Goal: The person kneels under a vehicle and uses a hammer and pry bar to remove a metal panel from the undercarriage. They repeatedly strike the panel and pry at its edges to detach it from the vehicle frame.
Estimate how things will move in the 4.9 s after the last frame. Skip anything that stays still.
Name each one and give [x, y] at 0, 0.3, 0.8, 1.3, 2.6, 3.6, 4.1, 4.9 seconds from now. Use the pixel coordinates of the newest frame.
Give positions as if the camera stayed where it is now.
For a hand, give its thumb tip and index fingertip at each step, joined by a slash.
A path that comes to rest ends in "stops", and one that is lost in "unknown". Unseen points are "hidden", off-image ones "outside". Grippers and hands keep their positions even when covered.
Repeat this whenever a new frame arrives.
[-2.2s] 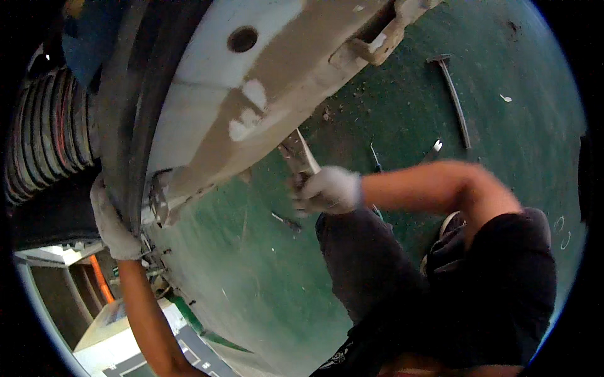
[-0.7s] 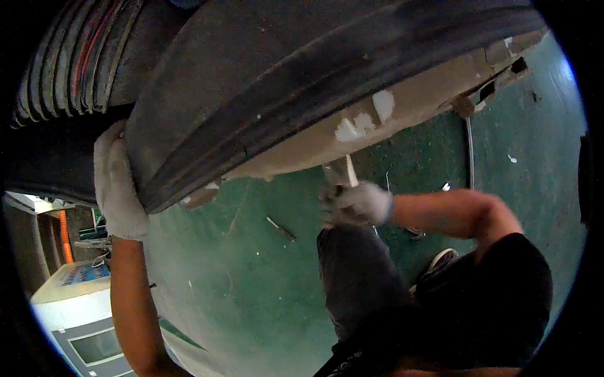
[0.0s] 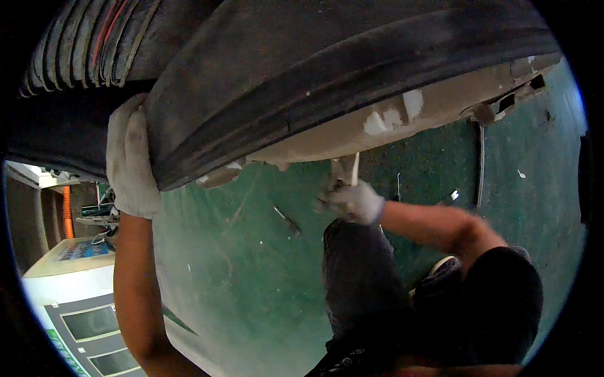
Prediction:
metal locking pliers: [345, 173] [311, 171] [315, 154] [332, 159] [317, 158] [361, 155] [320, 159] [336, 160]
left hand: [154, 131]/[148, 96] [141, 128]/[139, 97] [133, 108]/[146, 88] [115, 123]/[124, 102] [109, 139]/[101, 118] [100, 138]/[103, 122] [92, 127]/[109, 117] [72, 157]/[71, 135]
right hand: [334, 193]/[328, 183] [298, 172]/[298, 155] [293, 161]/[290, 145] [330, 199]/[316, 192] [304, 189]/[302, 177] [350, 182]/[353, 187] [314, 188]/[314, 191] [340, 179]/[327, 184]

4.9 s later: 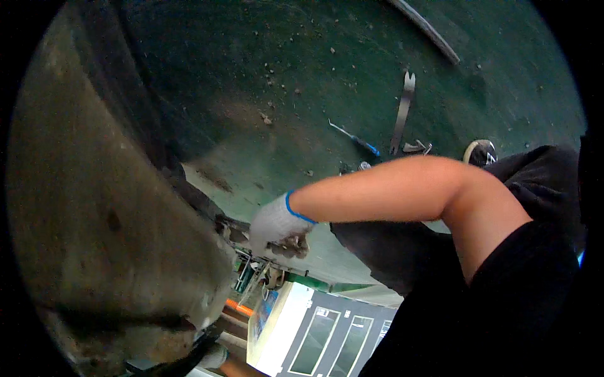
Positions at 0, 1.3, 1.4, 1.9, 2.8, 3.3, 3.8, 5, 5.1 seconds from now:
metal locking pliers: [250, 235] [249, 231] [248, 230] [253, 230] [253, 233] [253, 227] [249, 230] [260, 223] [260, 226]
left hand: [191, 341]/[180, 333] [191, 338]/[179, 330] [192, 337]/[180, 327] [197, 325]/[173, 333] [188, 340]/[174, 328] [189, 333]/[175, 328] [189, 337]/[175, 332] [183, 338]/[170, 332] [183, 339]/[170, 333]
right hand: [261, 255]/[266, 252] [263, 255]/[266, 249] [269, 253]/[265, 247] [278, 248]/[276, 245] [265, 251]/[263, 246] [274, 246]/[274, 244] [267, 243]/[267, 244] [288, 233]/[287, 221] [284, 238]/[284, 229]

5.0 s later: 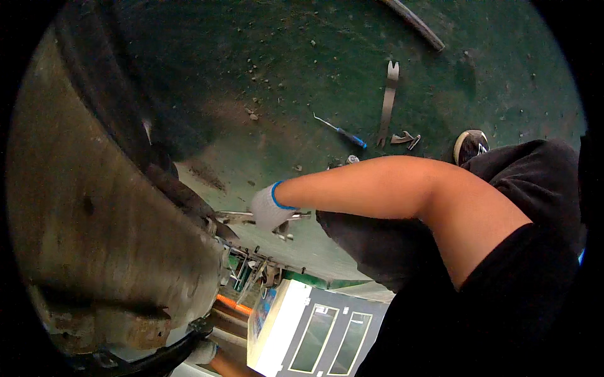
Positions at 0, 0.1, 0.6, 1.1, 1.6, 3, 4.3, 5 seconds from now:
metal locking pliers: [249, 221] [248, 223] [242, 224] [236, 225] [238, 227] [237, 222] [230, 211] [228, 209]
left hand: [179, 337]/[167, 331] [179, 338]/[167, 332] [178, 337]/[165, 331] [179, 338]/[166, 332] [177, 337]/[163, 331] [183, 328]/[166, 335] [180, 333]/[166, 333] [177, 322]/[160, 332]
right hand: [277, 229]/[276, 218] [272, 234]/[273, 226] [260, 240]/[265, 235] [253, 236]/[252, 228] [249, 242]/[253, 242] [260, 239]/[277, 240] [250, 239]/[252, 230] [250, 234]/[256, 230]

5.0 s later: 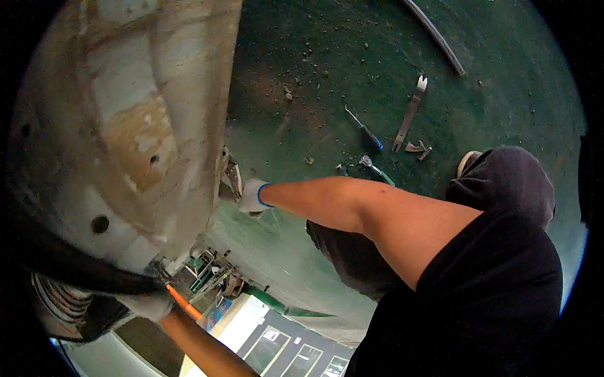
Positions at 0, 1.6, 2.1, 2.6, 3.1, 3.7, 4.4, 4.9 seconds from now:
metal locking pliers: [231, 176] [254, 179] [252, 184] [235, 177] [239, 171] [245, 158] [253, 162] [248, 159]
left hand: [134, 270]/[110, 273] [146, 270]/[113, 276] [143, 274]/[115, 281] [130, 274]/[112, 267] [230, 235]/[222, 230] [244, 188]/[242, 172] [242, 190]/[243, 179] [243, 196]/[240, 187]
right hand: [244, 208]/[251, 206] [298, 206]/[297, 208] [282, 221]/[294, 219] [239, 204]/[247, 198] [242, 191]/[252, 180] [243, 186]/[250, 169] [250, 193]/[250, 171] [253, 184]/[253, 180]

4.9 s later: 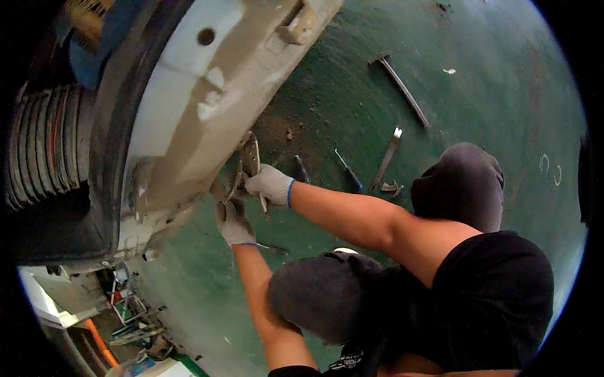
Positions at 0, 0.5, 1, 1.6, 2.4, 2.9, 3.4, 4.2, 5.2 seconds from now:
metal locking pliers: [249, 167] [266, 158] [270, 162] [272, 158] [246, 170] [275, 161] [272, 163] [247, 167] [270, 157]
left hand: [229, 203]/[227, 196] [280, 194]/[284, 200] [285, 175]/[295, 187] [319, 163]/[305, 174] [274, 213]/[248, 196] [313, 180]/[290, 182] [309, 171]/[283, 190] [253, 182]/[231, 184] [289, 162]/[280, 173]
right hand: [248, 187]/[248, 186] [262, 159]/[263, 164] [258, 164]/[264, 169] [255, 162]/[262, 169] [236, 174]/[238, 178] [257, 167]/[264, 171] [258, 173]/[264, 175] [237, 180]/[233, 176] [261, 171]/[261, 172]

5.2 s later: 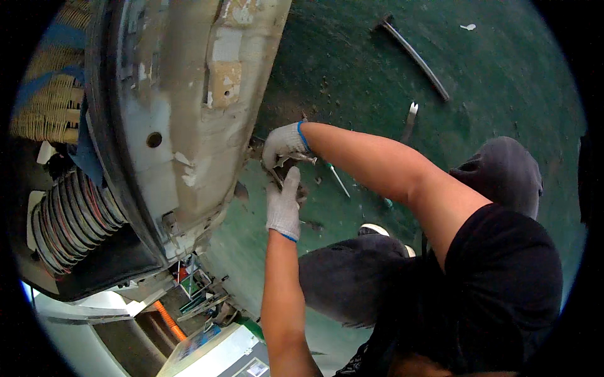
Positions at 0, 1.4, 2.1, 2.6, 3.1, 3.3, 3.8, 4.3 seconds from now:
metal locking pliers: [276, 163] [257, 176] [274, 164] [260, 174] [275, 162] [256, 170] [263, 171] [267, 167]
left hand: [288, 174]/[288, 177] [289, 199]/[259, 184] [310, 167]/[284, 174] [285, 203]/[260, 183] [306, 169]/[284, 176] [283, 202]/[260, 184] [290, 192]/[276, 180] [298, 170]/[283, 167]
right hand: [271, 176]/[272, 174] [250, 184]/[255, 181] [259, 171]/[269, 173] [249, 174]/[253, 176] [262, 175]/[271, 175] [247, 178]/[254, 180] [252, 179]/[259, 178] [256, 180]/[265, 176]

